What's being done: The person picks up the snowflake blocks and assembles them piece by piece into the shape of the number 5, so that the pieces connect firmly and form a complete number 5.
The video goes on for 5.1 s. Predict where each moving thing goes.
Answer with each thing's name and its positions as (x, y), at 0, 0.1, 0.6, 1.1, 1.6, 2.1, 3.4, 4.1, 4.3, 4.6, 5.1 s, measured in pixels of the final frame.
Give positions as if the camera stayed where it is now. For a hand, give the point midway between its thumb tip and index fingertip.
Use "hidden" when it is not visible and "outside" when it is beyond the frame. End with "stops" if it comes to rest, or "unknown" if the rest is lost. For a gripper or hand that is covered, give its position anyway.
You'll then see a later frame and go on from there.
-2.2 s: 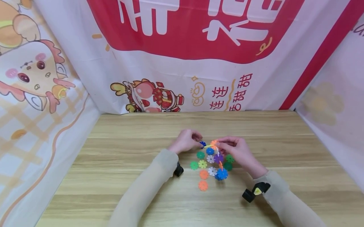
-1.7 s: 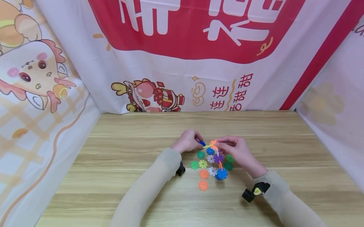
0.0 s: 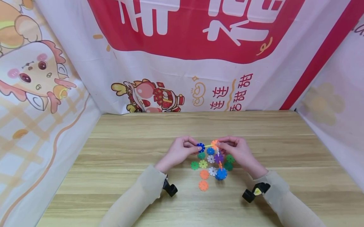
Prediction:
left hand: (196, 147) (197, 147) (196, 148) (195, 147) (195, 144) (195, 145) (197, 149) (198, 148) (201, 147) (201, 150) (199, 154)
right hand: (214, 142) (214, 142) (212, 143) (211, 142) (210, 139) (206, 144) (206, 148) (207, 149) (209, 147) (212, 145) (213, 145)

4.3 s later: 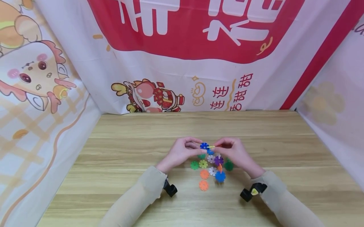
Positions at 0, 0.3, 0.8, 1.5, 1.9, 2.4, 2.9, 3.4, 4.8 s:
dark green snowflake block: (202, 156) (202, 156) (201, 155) (201, 156) (200, 155) (200, 153) (198, 148) (199, 149) (201, 151)
left hand: (201, 147) (201, 150) (199, 154) (198, 156) (197, 155) (196, 154) (194, 149) (196, 150) (199, 152)

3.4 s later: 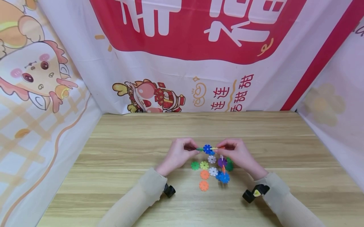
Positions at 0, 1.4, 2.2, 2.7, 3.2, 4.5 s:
left hand: (197, 150) (199, 152) (194, 154) (195, 164) (194, 166) (193, 158)
right hand: (212, 148) (205, 152) (210, 149) stops

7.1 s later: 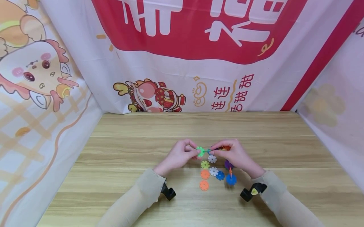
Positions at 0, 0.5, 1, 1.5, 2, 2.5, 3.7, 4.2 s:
multicolored snowflake block assembly: (229, 165) (230, 166) (229, 165) (230, 165) (234, 165) (237, 163) (225, 136) (221, 132)
dark blue snowflake block: hidden hidden hidden (215, 151) (219, 150) (222, 148) (207, 138) (206, 143)
dark green snowflake block: (206, 151) (207, 152) (207, 151) (209, 151) (212, 149) (216, 148) (203, 143) (205, 149)
light green snowflake block: (201, 151) (202, 153) (202, 152) (203, 151) (206, 149) (209, 148) (200, 148) (205, 156)
right hand: (208, 151) (208, 152) (207, 151) (208, 152) (212, 150) (216, 149) (225, 141) (224, 133)

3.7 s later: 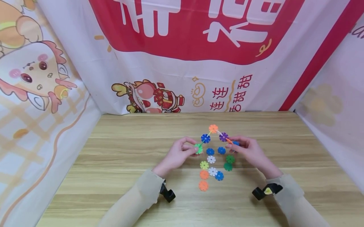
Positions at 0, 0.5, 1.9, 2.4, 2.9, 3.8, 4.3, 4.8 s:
multicolored snowflake block assembly: (224, 137) (219, 133) (210, 122) (208, 121) (207, 121) (207, 120) (208, 120) (212, 122)
dark blue snowflake block: (206, 139) (205, 144) (198, 135) stops
light green snowflake block: (198, 149) (204, 156) (199, 148) stops
blue snowflake block: (222, 151) (222, 151) (222, 151) (221, 151) (212, 145) (206, 147) stops
left hand: (195, 146) (200, 154) (198, 151) stops
right hand: (224, 142) (223, 133) (218, 138) (217, 150) (210, 146) (205, 147) stops

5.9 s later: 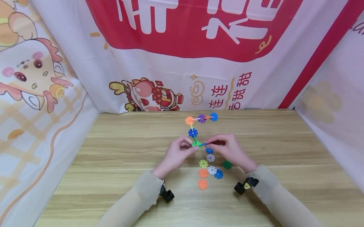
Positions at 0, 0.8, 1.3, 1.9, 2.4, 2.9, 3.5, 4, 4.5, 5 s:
light green snowflake block: (197, 145) (195, 145) (193, 143) (195, 143) (194, 142) (193, 143) (190, 143) (189, 143) (196, 143) (196, 146)
blue snowflake block: (209, 151) (209, 151) (209, 150) (211, 154) (210, 147) (209, 141) (204, 142) (204, 141) (208, 138) (208, 139)
right hand: (203, 144) (202, 144) (207, 147) (208, 153) (207, 145) (208, 138) (204, 140) (203, 138) (207, 136) (206, 137)

